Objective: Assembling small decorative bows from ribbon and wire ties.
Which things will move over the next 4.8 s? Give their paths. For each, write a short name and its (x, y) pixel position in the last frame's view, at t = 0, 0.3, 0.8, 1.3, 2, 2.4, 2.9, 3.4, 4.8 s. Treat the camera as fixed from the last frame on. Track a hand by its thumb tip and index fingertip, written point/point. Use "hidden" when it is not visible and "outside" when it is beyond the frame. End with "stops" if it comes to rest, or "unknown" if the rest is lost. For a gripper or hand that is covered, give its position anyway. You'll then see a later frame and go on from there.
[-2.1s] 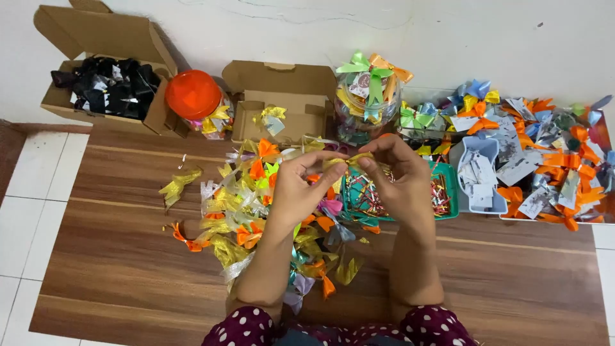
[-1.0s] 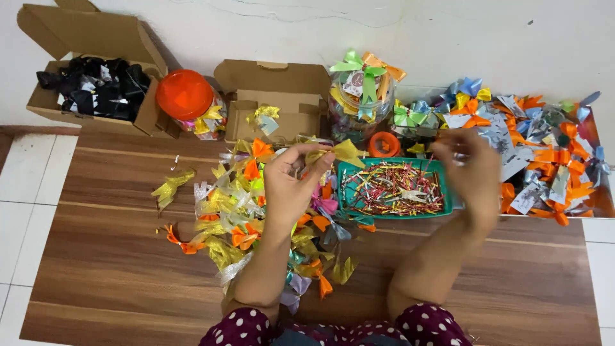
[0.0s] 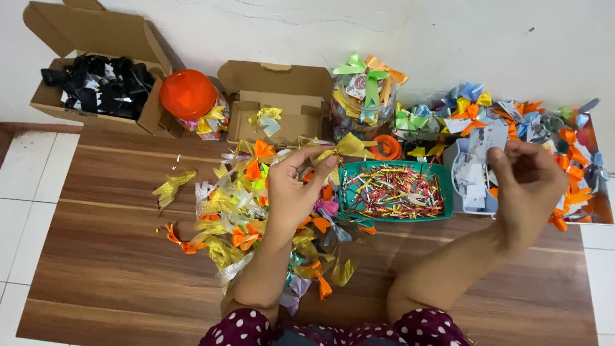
gold ribbon bow: (341, 149) (342, 148) (333, 145) (340, 150) (355, 155) (356, 155) (354, 155) (349, 147) (347, 173)
small printed paper tag: (493, 139) (403, 182) (346, 169) (354, 167) (362, 173) (360, 172) (363, 170) (356, 157) hidden
left hand: (334, 161)/(332, 149) (335, 160)/(331, 147) (324, 160)/(322, 147) (335, 161)/(328, 148) (347, 173)/(349, 155) (343, 175)/(347, 159) (352, 181)/(349, 155) (346, 162)/(341, 148) (351, 178)/(343, 164)
right hand: (492, 153)/(506, 148) (402, 191)/(407, 186) (350, 177)/(348, 168) (362, 162)/(370, 149) (379, 158)/(356, 149) (371, 159)/(365, 146) (370, 156)/(365, 140) (355, 157)/(369, 125) (360, 163)/(351, 162)

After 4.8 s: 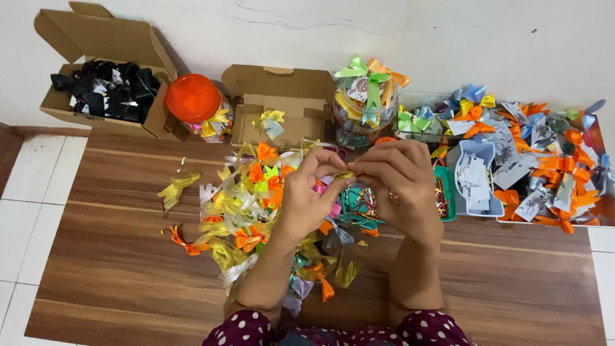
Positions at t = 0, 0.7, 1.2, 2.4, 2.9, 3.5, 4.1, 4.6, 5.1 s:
gold ribbon bow: (346, 175) (351, 173) (353, 172) (354, 154) (357, 154) (354, 158) (351, 151) (350, 146) (353, 126)
small printed paper tag: hidden hidden hidden (354, 163) (362, 172) (357, 166) (359, 161) (354, 166) (362, 136)
left hand: (351, 180)/(342, 166) (354, 178)/(353, 166) (353, 178)/(359, 165) (347, 161)/(344, 154) (339, 161)/(348, 155) (350, 171)/(350, 159) (347, 159)/(346, 154) (343, 161)/(341, 159) (258, 147)/(257, 125)
right hand: (358, 165)/(349, 164) (358, 163)/(363, 167) (369, 162)/(362, 162) (353, 164)/(363, 137) (370, 155)/(376, 148) (353, 165)/(366, 139) (356, 164)/(369, 129) (358, 165)/(375, 119) (370, 143)/(377, 138)

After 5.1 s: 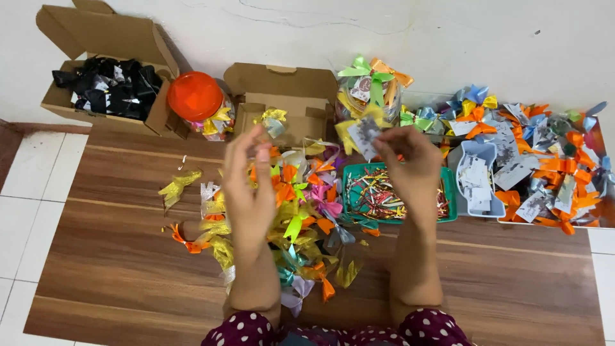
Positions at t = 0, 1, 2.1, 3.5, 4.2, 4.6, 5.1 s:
gold ribbon bow: (357, 126) (271, 124) stops
small printed paper tag: (366, 136) (273, 134) stops
orange ribbon bow: (318, 170) hidden (342, 183) (346, 177) (350, 181) (353, 179) (353, 185)
left hand: (263, 146)/(261, 124) (264, 145)/(262, 130) (338, 188)/(335, 165) (344, 185)/(346, 169) (343, 191)/(340, 174) (347, 186)/(343, 173) (344, 189)/(344, 183)
right hand: (373, 144)/(381, 138) (301, 171)/(297, 167) (354, 187)/(354, 159) (367, 170)/(378, 149) (386, 169)/(380, 138) (404, 180)/(385, 135) (351, 189)/(382, 147)

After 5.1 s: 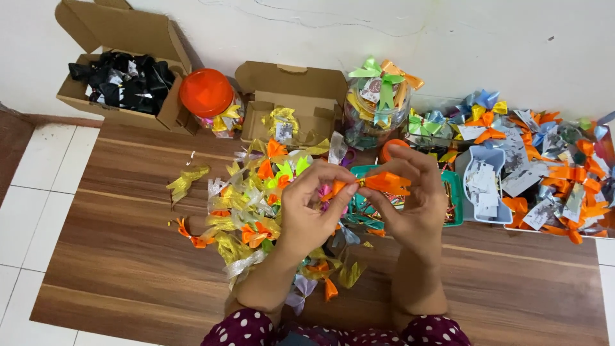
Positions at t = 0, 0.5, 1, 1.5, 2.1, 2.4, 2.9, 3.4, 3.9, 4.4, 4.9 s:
orange ribbon bow: (363, 184) (369, 188) (367, 189) (365, 186) (347, 184) (345, 184) (342, 187) (364, 199) (356, 175) (352, 168) (354, 169)
gold wire twist tie: (361, 183) (362, 183) (363, 184) (364, 185) hidden hidden hidden hidden (352, 172) stops
left hand: (354, 187)/(354, 181) (353, 184)/(363, 190) (357, 185)/(370, 193) (357, 190)/(361, 186) (354, 188)/(355, 179) (352, 188)/(355, 178) (350, 189)/(355, 179) (359, 194)/(360, 194) (351, 181)/(340, 176) (351, 172)/(346, 171) (350, 174)/(350, 166)
right hand: (360, 188)/(393, 147) (364, 192)/(385, 149) (375, 190)/(383, 154) (370, 185)/(378, 162) (365, 176)/(362, 175) (362, 179)/(359, 178) (362, 180)/(360, 181) (370, 183)/(367, 182) (367, 177)/(359, 161) (356, 189)/(360, 184) (358, 185)/(361, 183)

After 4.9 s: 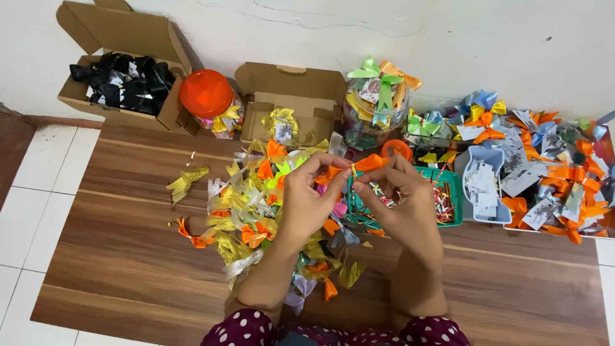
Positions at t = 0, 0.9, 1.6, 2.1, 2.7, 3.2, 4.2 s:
orange ribbon bow: (353, 168) (366, 196) (338, 159) (357, 176) (350, 175) (352, 174) (361, 181)
gold wire twist tie: (354, 170) (377, 176) (342, 206) (375, 160) (394, 152) (378, 170) (373, 164)
left hand: (349, 174)/(349, 166) (362, 193)/(368, 190) (335, 161)/(334, 159) (355, 181)/(353, 174) (352, 180)/(349, 170) (351, 179)/(349, 171) (358, 189)/(356, 179)
right hand: (357, 185)/(360, 182) (378, 168)/(380, 160) (344, 220)/(341, 221) (360, 186)/(366, 185) (372, 169)/(372, 166) (367, 175)/(371, 175) (360, 175)/(369, 177)

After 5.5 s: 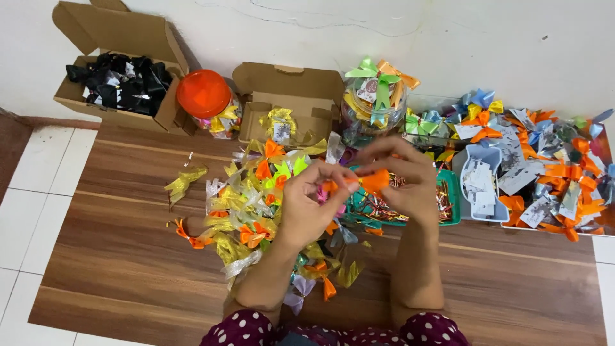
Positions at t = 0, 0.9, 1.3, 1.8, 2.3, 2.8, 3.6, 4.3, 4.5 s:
orange ribbon bow: (357, 182) (343, 160) (352, 173) (350, 168) (343, 186) (346, 183) (349, 178) (341, 188) (346, 187)
gold wire twist tie: hidden (347, 178) (350, 172) (351, 169) (364, 170) (360, 180) (351, 174) (361, 170) (364, 166)
left hand: (354, 190)/(346, 189) (340, 163)/(331, 178) (353, 180)/(344, 178) (347, 174)/(343, 164) (360, 187)/(359, 181) (355, 189)/(354, 182) (353, 185)/(352, 174) (357, 188)/(360, 178) (353, 188)/(361, 177)
right hand: (368, 187)/(359, 176) (353, 175)/(358, 168) (354, 174)/(360, 168) (365, 158)/(391, 123) (366, 163)/(362, 178) (359, 169)/(369, 165) (358, 170)/(358, 156) (352, 163)/(362, 176) (355, 165)/(361, 168)

